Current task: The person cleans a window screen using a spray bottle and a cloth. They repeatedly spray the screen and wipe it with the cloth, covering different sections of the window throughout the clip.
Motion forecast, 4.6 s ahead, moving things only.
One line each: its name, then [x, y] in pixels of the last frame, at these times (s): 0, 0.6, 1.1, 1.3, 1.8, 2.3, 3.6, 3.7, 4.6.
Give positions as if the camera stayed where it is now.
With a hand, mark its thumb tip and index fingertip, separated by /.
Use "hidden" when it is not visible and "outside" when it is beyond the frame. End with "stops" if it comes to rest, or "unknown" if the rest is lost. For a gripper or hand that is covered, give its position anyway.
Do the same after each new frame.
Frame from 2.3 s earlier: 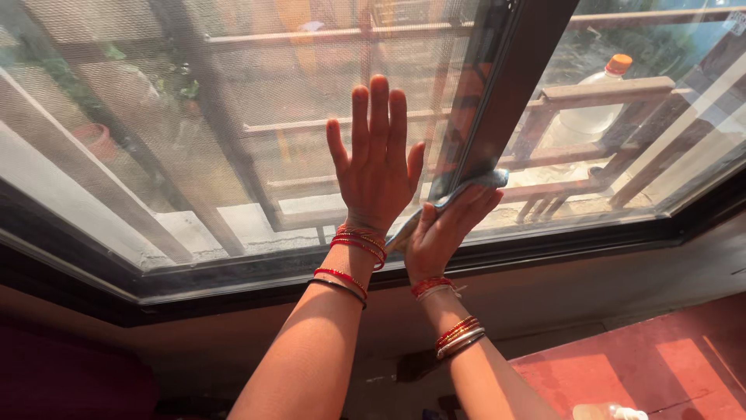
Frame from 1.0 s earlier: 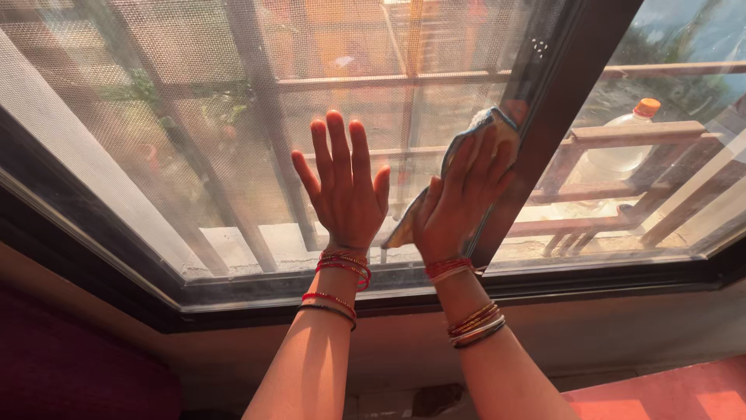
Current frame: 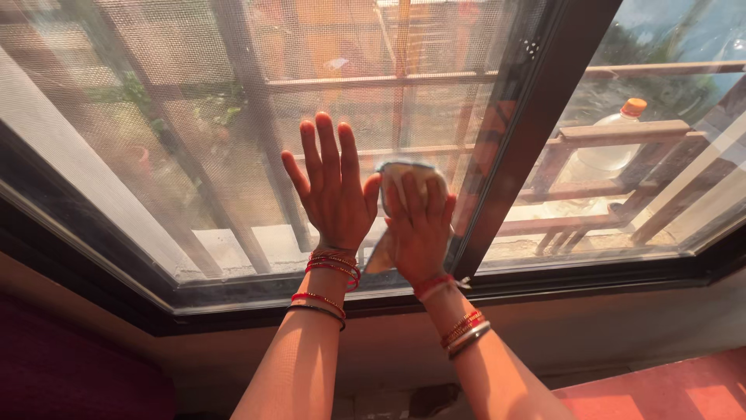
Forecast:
blue-edged cleaning cloth: [407, 203] [415, 173] [433, 111] [413, 144] [387, 100] [480, 41] [224, 17] outside [99, 57]
left hand: [378, 172]/[342, 122] [376, 165]/[342, 124] [376, 166]/[341, 126] [374, 167]/[342, 125] [377, 165]/[345, 125] [375, 167]/[344, 127] [373, 172]/[347, 133] [373, 174]/[340, 131] [136, 208]/[44, 197]
right hand: [387, 216]/[391, 182] [384, 197]/[397, 152] [418, 132]/[426, 84] [407, 151]/[398, 111] [362, 122]/[359, 69] [456, 45]/outside [227, 16]/outside outside [86, 77]/[45, 15]

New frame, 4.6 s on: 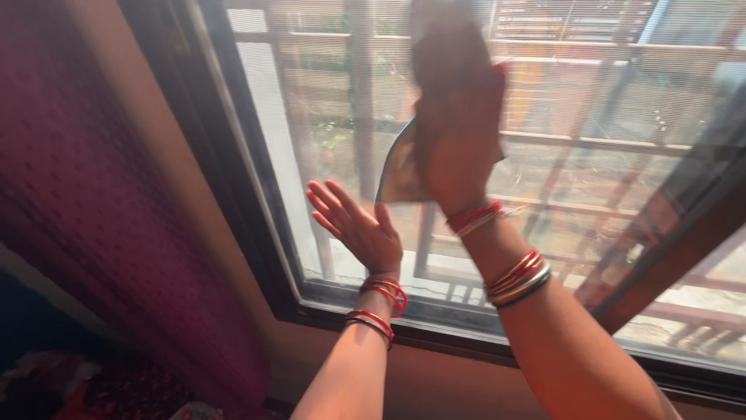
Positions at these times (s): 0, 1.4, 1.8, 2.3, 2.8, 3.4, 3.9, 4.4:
blue-edged cleaning cloth: [434, 99] [431, 214] [523, 229] [497, 237] [489, 219] [480, 209] [535, 217] [503, 231]
left hand: [381, 201]/[325, 178] [385, 203]/[338, 178] stops
right hand: [415, 109]/[422, 71] [411, 225]/[417, 196] [500, 235]/[545, 209] [472, 240]/[488, 215] [464, 229]/[479, 198] [452, 212]/[477, 187] [503, 217]/[547, 195] [471, 233]/[505, 207]

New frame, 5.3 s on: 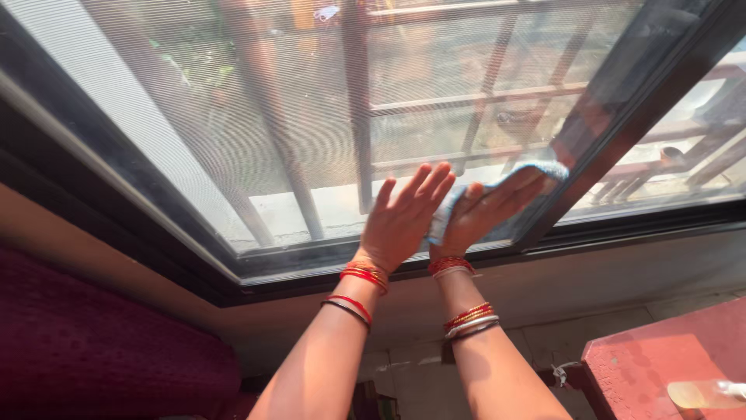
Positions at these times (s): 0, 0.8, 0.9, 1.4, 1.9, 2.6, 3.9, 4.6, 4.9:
blue-edged cleaning cloth: [495, 187] [487, 212] [479, 226] [472, 241] [482, 243] [480, 248] [455, 248] [462, 258] [505, 252]
left hand: [420, 203]/[448, 171] [433, 206]/[445, 175] stops
right hand: [473, 185]/[529, 168] [498, 198]/[539, 198] [508, 205]/[541, 209] [508, 218]/[527, 226] [526, 226]/[543, 235] [518, 232]/[535, 239] [447, 246]/[484, 244] [458, 255]/[480, 258] [502, 242]/[517, 248]

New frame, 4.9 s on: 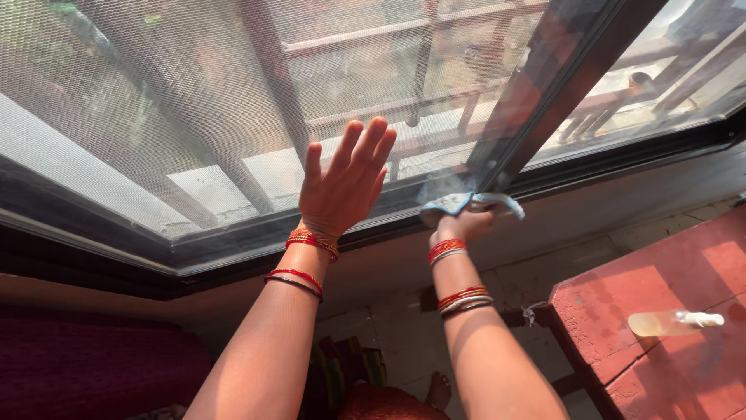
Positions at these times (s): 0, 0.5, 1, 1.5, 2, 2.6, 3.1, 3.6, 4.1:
blue-edged cleaning cloth: [469, 204] [468, 201] [441, 209] [468, 203] [453, 202] [432, 202] [367, 224] [424, 210] [460, 201]
left hand: [379, 164]/[389, 128] [380, 164]/[387, 128] [381, 164]/[386, 127] [384, 179]/[382, 141] [313, 192]/[184, 204] [321, 204]/[187, 203] [313, 206]/[177, 205] [318, 206]/[189, 226] [368, 217]/[320, 247]
right hand: [465, 194]/[481, 198] [457, 202]/[491, 195] [436, 211]/[475, 200] [460, 197]/[481, 190] [450, 201]/[486, 197] [427, 204]/[461, 196] [348, 228]/[394, 211] [412, 209]/[451, 203] [452, 202]/[480, 199]

